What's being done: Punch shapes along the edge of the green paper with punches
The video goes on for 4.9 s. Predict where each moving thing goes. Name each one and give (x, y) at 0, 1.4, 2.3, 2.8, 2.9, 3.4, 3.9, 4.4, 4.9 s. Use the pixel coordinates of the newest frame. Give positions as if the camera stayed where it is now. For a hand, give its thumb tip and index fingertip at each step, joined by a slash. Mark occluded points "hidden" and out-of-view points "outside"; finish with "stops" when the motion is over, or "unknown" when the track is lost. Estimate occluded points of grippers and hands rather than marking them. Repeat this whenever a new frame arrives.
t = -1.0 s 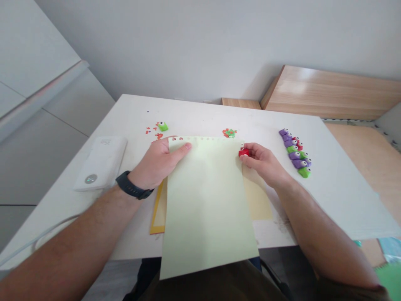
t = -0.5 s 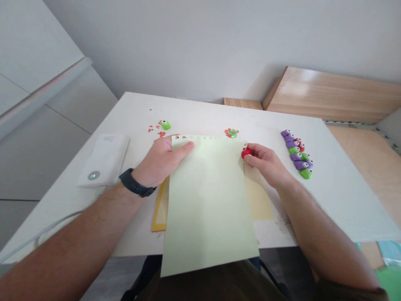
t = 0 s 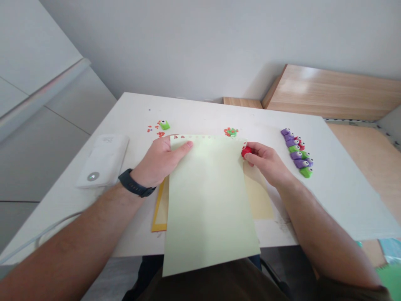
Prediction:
light green paper sheet: (210, 196) (209, 194) (208, 194) (211, 195) (208, 196) (206, 198) (206, 199) (208, 204) (208, 207)
red craft punch: (246, 151) (247, 150) (258, 152) (256, 152) (257, 152) (254, 144) (262, 146) (291, 162) (306, 175)
right hand: (245, 156)/(241, 149) (246, 151)/(243, 147) (248, 151)/(244, 148) (245, 151)/(244, 153) (246, 151)/(245, 153) (247, 140)/(242, 137) (256, 148)/(257, 142) (282, 163)/(289, 155) (302, 177)/(312, 173)

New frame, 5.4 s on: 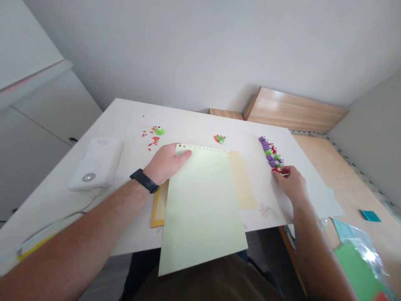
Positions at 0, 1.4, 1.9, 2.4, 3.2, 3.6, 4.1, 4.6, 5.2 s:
light green paper sheet: (202, 203) (205, 209) (205, 198) (202, 191) (204, 191) stops
green craft punch: (159, 130) (181, 120) (242, 150) (236, 152) (235, 154) stops
left hand: (194, 153)/(191, 150) (192, 155)/(192, 154) (189, 149)/(189, 148) (189, 146)/(189, 144) (193, 147)/(193, 144) stops
right hand: (274, 172)/(280, 171) (181, 122)/(185, 119) (239, 153)/(239, 146) (237, 153)/(235, 149) (235, 154)/(233, 151) (236, 154)/(234, 150) (236, 154)/(233, 151) stops

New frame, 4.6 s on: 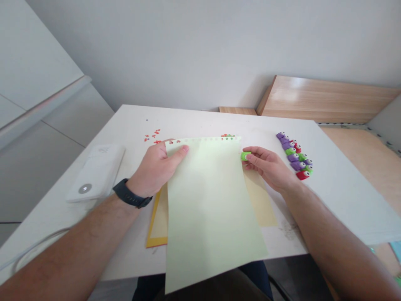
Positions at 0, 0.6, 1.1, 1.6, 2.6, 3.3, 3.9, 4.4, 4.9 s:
light green paper sheet: (209, 201) (209, 202) (209, 201) (210, 201) (212, 203) (213, 203) (215, 204) (214, 203) (216, 207)
right hand: (248, 156)/(244, 152) (245, 159)/(242, 153) (245, 161)/(242, 154) (244, 162)/(241, 155) (241, 163)/(243, 158) stops

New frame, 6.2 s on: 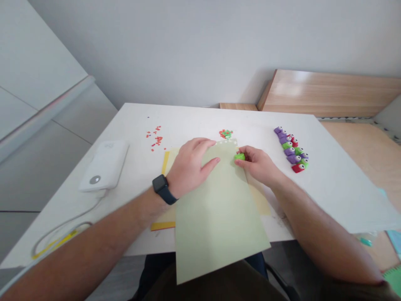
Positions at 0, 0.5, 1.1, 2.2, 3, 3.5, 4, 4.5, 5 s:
light green paper sheet: (216, 201) (214, 205) (216, 207) (218, 201) (210, 210) (210, 213) (210, 214) (210, 217) (210, 218)
green craft punch: (239, 157) (239, 157) (238, 158) (241, 153) (241, 149) (244, 150) (249, 146) (249, 143) (252, 143)
left hand: (217, 159)/(217, 144) (241, 167)/(238, 138) (240, 168)/(237, 155) (213, 148)/(215, 145) (200, 156)/(203, 156) (201, 156)/(203, 157) (202, 158)/(203, 160) stops
right hand: (236, 162)/(235, 157) (235, 163)/(234, 156) (236, 163)/(234, 157) (237, 159)/(237, 152) (241, 150)/(239, 147) (245, 149)/(240, 147) (241, 150)/(242, 146) (241, 144)/(244, 143) (244, 145)/(247, 143)

